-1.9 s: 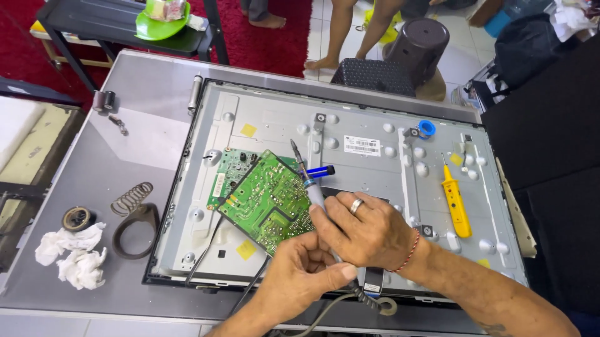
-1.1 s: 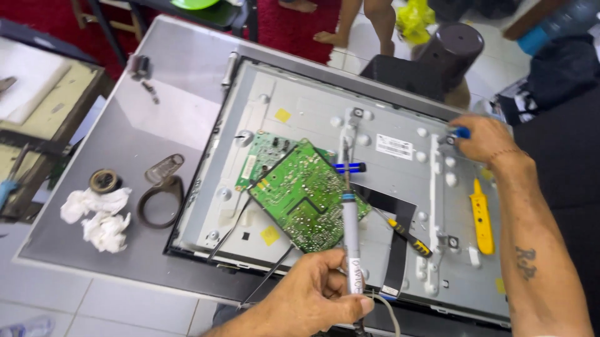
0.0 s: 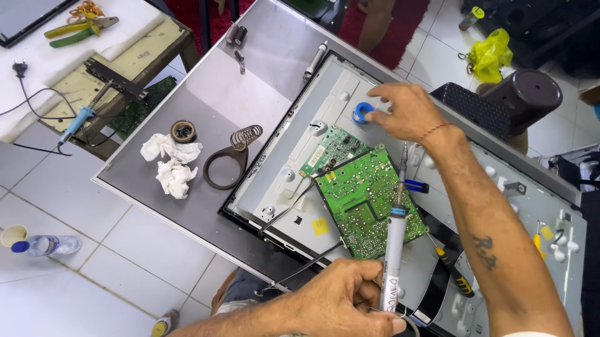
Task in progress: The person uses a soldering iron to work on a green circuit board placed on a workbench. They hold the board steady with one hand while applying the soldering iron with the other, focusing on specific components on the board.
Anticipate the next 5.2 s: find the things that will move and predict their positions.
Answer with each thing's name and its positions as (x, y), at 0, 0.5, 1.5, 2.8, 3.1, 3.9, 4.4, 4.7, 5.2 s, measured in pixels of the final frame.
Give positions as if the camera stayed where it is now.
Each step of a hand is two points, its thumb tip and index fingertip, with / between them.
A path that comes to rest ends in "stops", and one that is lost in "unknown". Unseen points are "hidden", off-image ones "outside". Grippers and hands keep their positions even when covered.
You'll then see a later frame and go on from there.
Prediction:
grey-handled soldering iron: (396, 236) (448, 262) (511, 280) (469, 214) (457, 218) (458, 221) (459, 217) stops
left hand: (401, 328)/(386, 309) outside (362, 253)/(365, 256) (378, 169)/(381, 166) (369, 172)/(370, 171) (365, 176)/(369, 170) (371, 167)/(375, 173) (372, 172)/(375, 161) (374, 166)/(382, 151)
right hand: (367, 118)/(370, 94) (438, 321)/(459, 307) (537, 320)/(548, 293) (488, 225)/(486, 214) (477, 230)/(474, 220) (481, 234)/(478, 222) (477, 228)/(480, 220) stops

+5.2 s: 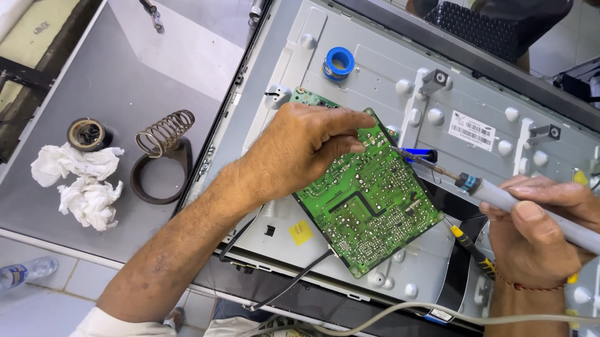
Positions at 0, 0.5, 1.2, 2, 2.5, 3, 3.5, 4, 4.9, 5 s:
left hand: (364, 148)/(375, 123) (361, 144)/(361, 139) (362, 140)/(356, 143) (365, 132)/(368, 125) (367, 129)/(363, 133) (367, 135)/(363, 138) stops
right hand: (521, 210)/(519, 195) (525, 213)/(522, 196) (514, 199)/(517, 184) (514, 199)/(514, 183) (518, 209)/(519, 196) (512, 209)/(513, 195) (508, 206)/(510, 195) stops

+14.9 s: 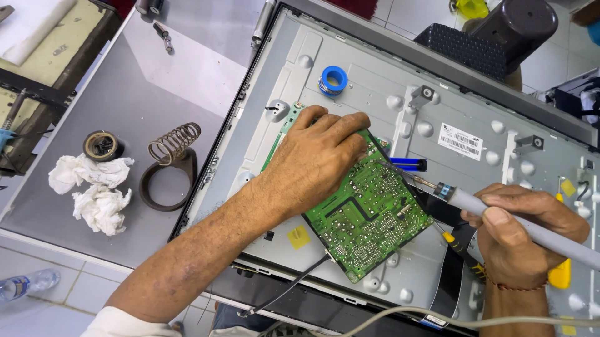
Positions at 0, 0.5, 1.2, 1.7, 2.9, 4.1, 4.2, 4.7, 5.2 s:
left hand: (363, 147)/(355, 149) (362, 147)/(357, 149) (356, 148)/(355, 149) (345, 149)/(352, 147) (347, 150)/(352, 146) (340, 152)/(353, 147) (338, 153)/(353, 148) (346, 152)/(353, 146) (349, 151)/(354, 147)

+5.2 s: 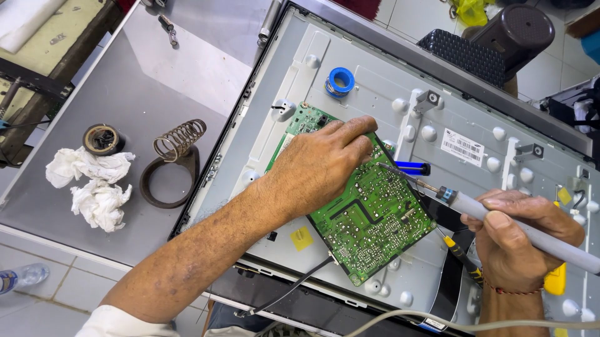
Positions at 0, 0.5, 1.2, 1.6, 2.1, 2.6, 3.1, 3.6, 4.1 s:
grey-handled soldering iron: (474, 209) (474, 208) (475, 209) (474, 210) (476, 207) (480, 206) (477, 206) (488, 208) (476, 215)
right hand: (493, 215)/(494, 207) (492, 215)/(493, 207) (492, 215)/(493, 207) (493, 216)/(496, 208) (495, 215)/(501, 208) (498, 212)/(499, 205) (496, 213)/(498, 207) (509, 219)/(512, 206) (498, 224)/(498, 211)

